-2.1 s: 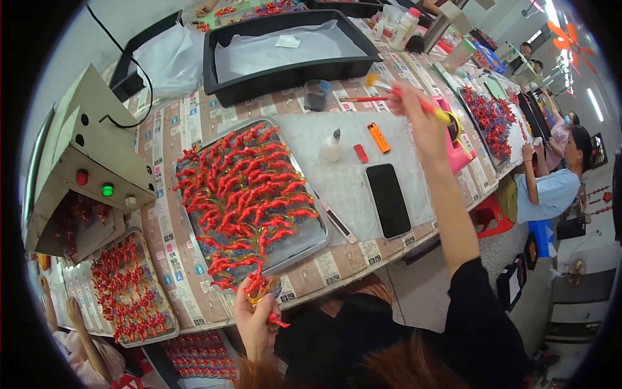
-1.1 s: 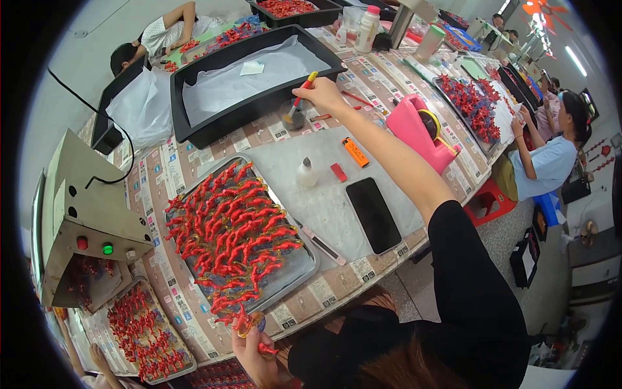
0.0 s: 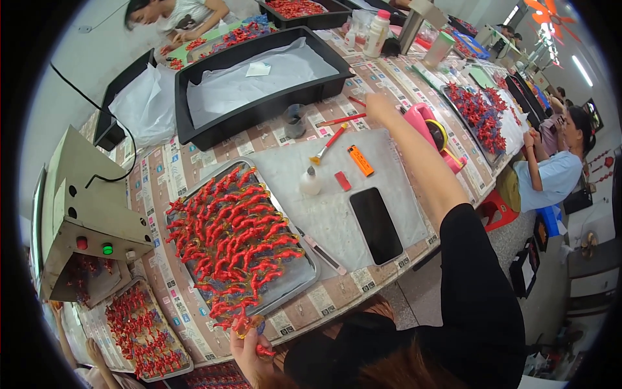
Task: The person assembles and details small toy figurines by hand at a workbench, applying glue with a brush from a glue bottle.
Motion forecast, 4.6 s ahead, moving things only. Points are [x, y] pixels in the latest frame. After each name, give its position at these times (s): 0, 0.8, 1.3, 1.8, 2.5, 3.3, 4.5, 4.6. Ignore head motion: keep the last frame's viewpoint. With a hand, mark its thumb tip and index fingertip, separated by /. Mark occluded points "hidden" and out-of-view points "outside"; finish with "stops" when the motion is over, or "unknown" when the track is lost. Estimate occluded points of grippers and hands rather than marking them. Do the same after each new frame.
long red-handled brush: [347, 119] [290, 107] [309, 102] [289, 317] [280, 308] [277, 312] [287, 305] [285, 310]
red figurine with yellow swirl and blue base: [246, 323] [238, 327] [252, 314] [266, 327] [266, 326] [265, 329] [265, 321] [269, 320]
red figurine with yellow swirl and blue base: [264, 351] [260, 356] [272, 347] [288, 356] [288, 352] [278, 362] [276, 351] [278, 347]
left hand: [249, 330]/[241, 318] [244, 336]/[239, 325] [257, 329]/[243, 308] [280, 338]/[255, 315] [284, 335]/[258, 315] [267, 342]/[258, 315] [286, 338]/[251, 314] [296, 336]/[259, 313]
right hand: [370, 107]/[374, 106] [295, 110]/[298, 107] [337, 66]/[324, 67] [274, 325]/[276, 320] [264, 336]/[268, 330] [279, 288]/[279, 287] [271, 312]/[273, 305] [268, 313]/[271, 305]

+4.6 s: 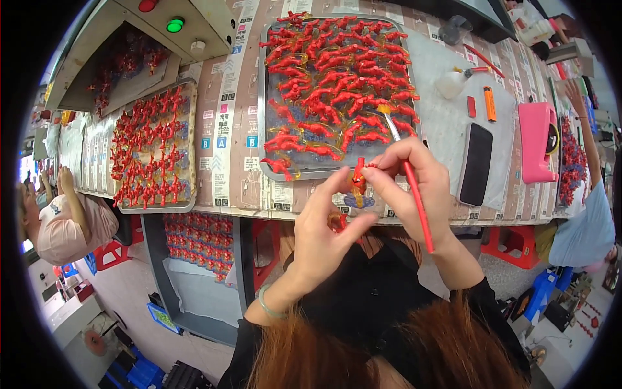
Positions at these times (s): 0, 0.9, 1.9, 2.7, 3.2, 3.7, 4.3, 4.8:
long red-handled brush: [408, 175] [438, 181] [389, 213] [399, 175] [424, 172] [409, 176] [397, 188] [425, 198]
red figurine with yellow swirl and blue base: [359, 182] [343, 189] [192, 238] [209, 271] hidden hidden hidden hidden
red figurine with yellow swirl and blue base: [338, 223] [319, 246] [222, 273] [205, 282] hidden hidden hidden hidden
red figurine with yellow swirl and blue base: [371, 137] hidden hidden hidden hidden hidden [360, 175] [361, 201]
left hand: [370, 219]/[342, 168] [318, 209]/[351, 187] [199, 260]/[195, 242] [199, 276]/[200, 271] [202, 268]/[194, 263] [192, 270]/[187, 269] [304, 222]/[286, 175] [361, 229]/[353, 185]
right hand: [374, 170]/[383, 163] [398, 177]/[390, 164] [353, 184]/[345, 177] [364, 153]/[356, 145] [398, 152]/[390, 144] [374, 148]/[374, 135] [361, 189]/[374, 174] [385, 212]/[403, 195]

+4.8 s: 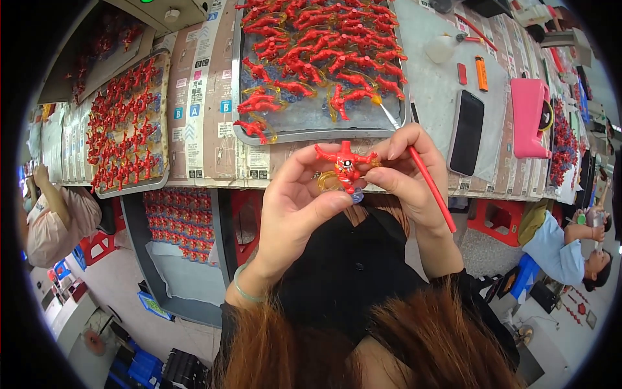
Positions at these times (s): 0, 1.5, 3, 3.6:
long red-handled brush: [416, 160] [412, 151] [379, 123] [355, 153]
red figurine with yellow swirl and blue base: [345, 169] [327, 155] [257, 188] [302, 186]
red figurine with yellow swirl and blue base: [337, 102] [337, 102] [337, 102] [312, 133]
left hand: [344, 194]/[335, 146] [307, 173]/[328, 144] [245, 154]/[273, 138] [298, 153]/[292, 132]
right hand: [371, 176]/[391, 157] [362, 151]/[360, 151] [349, 117]/[366, 108] [326, 158]/[345, 139]

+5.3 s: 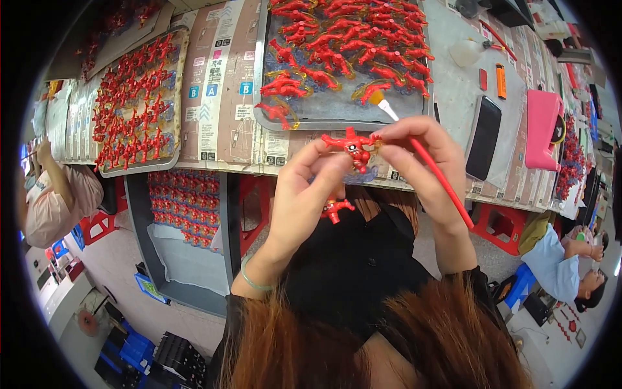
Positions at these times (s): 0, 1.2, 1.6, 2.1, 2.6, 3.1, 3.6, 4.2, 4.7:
long red-handled brush: [424, 156] [432, 143] [433, 152] [432, 184] [464, 158] [475, 146] [395, 172] [408, 185] [407, 186]
red figurine with yellow swirl and blue base: [334, 207] [357, 213] [356, 211] [333, 219] [315, 223] [301, 224] [317, 190] [329, 225] [268, 211]
red figurine with yellow swirl and blue base: [355, 153] [355, 152] [353, 152] [348, 148] [344, 160] [340, 162] [345, 149] [352, 157] [233, 169]
left hand: [348, 162]/[349, 146] [371, 183]/[363, 151] [369, 179]/[362, 146] [346, 174]/[372, 152] [327, 180]/[372, 167] [317, 180]/[368, 170] [344, 174]/[327, 128] [348, 184]/[340, 147] [249, 179]/[249, 150]
right hand: [393, 145]/[389, 133] [371, 145]/[372, 145] [376, 140]/[379, 141] [388, 154]/[386, 155] [412, 141]/[413, 138] [428, 123]/[418, 106] [365, 172]/[365, 131] [382, 175]/[378, 130] [384, 158]/[381, 116]

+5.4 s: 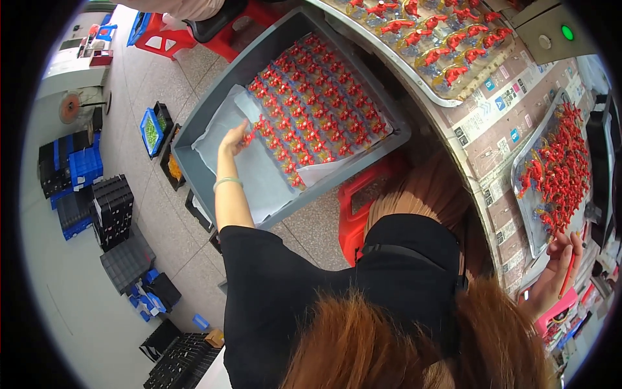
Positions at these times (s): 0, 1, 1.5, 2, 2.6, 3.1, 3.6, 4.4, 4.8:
long red-handled brush: [570, 265] [526, 201] [548, 269] [551, 290] [556, 300] [562, 285] [555, 290] [544, 256] [555, 283]
red figurine with yellow swirl and blue base: hidden [539, 185] [556, 253] [563, 272] [564, 258] [557, 257] [556, 259] [561, 253] [558, 248]
red figurine with yellow swirl and blue base: hidden hidden hidden [571, 247] [571, 247] [571, 247] [571, 247] [556, 236] [557, 256]
left hand: [251, 126]/[252, 128] [266, 86]/[259, 76] [524, 257]/[548, 226] [532, 281]/[551, 231] [541, 258]/[547, 238] [533, 255]/[537, 246] [533, 257]/[536, 246] [537, 241]/[541, 241] [535, 237]/[542, 232]
right hand: [570, 249]/[573, 231] [520, 195]/[531, 197] [541, 253]/[548, 259] [545, 275]/[550, 278] [556, 289]/[558, 283] [557, 270]/[551, 265] [556, 266]/[549, 263] [547, 246]/[551, 248] [556, 266]/[559, 268]

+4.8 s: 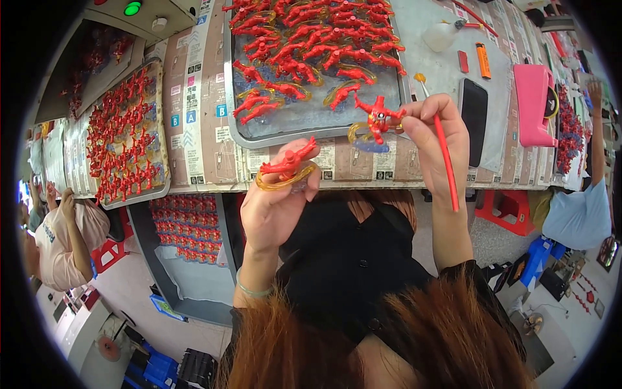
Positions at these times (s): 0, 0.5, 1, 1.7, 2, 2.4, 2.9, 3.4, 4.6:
long red-handled brush: [440, 136] [430, 157] [425, 168] [419, 164] [412, 163] [426, 165] [464, 51] [484, 175] [466, 209]
red figurine with yellow swirl and blue base: [288, 167] [281, 225] [318, 215] [318, 221] [330, 230] [340, 234] [345, 212] [330, 202] [324, 210]
red figurine with yellow swirl and blue base: [376, 124] [357, 171] [349, 180] [350, 173] [350, 183] [364, 182] [353, 152] [322, 143] [315, 149]
white plastic glue bottle: [440, 36] [440, 36] [440, 36] [440, 36] [440, 36] [440, 36] [440, 36] [440, 158] [417, 193]
left hand: [276, 181]/[307, 145] [268, 179]/[294, 205] [322, 171]/[333, 150] [354, 199]/[333, 151] [333, 190]/[337, 152] [349, 196]/[355, 153] [348, 181]/[336, 133] [338, 169]/[312, 133] [334, 176]/[303, 140]
right hand: [408, 121]/[423, 114] [393, 153]/[414, 139] [384, 168]/[410, 151] [373, 162]/[380, 149] [375, 166]/[382, 154] [386, 167]/[392, 153] [446, 37]/[462, 38] [436, 183]/[460, 137] [399, 214]/[441, 178]

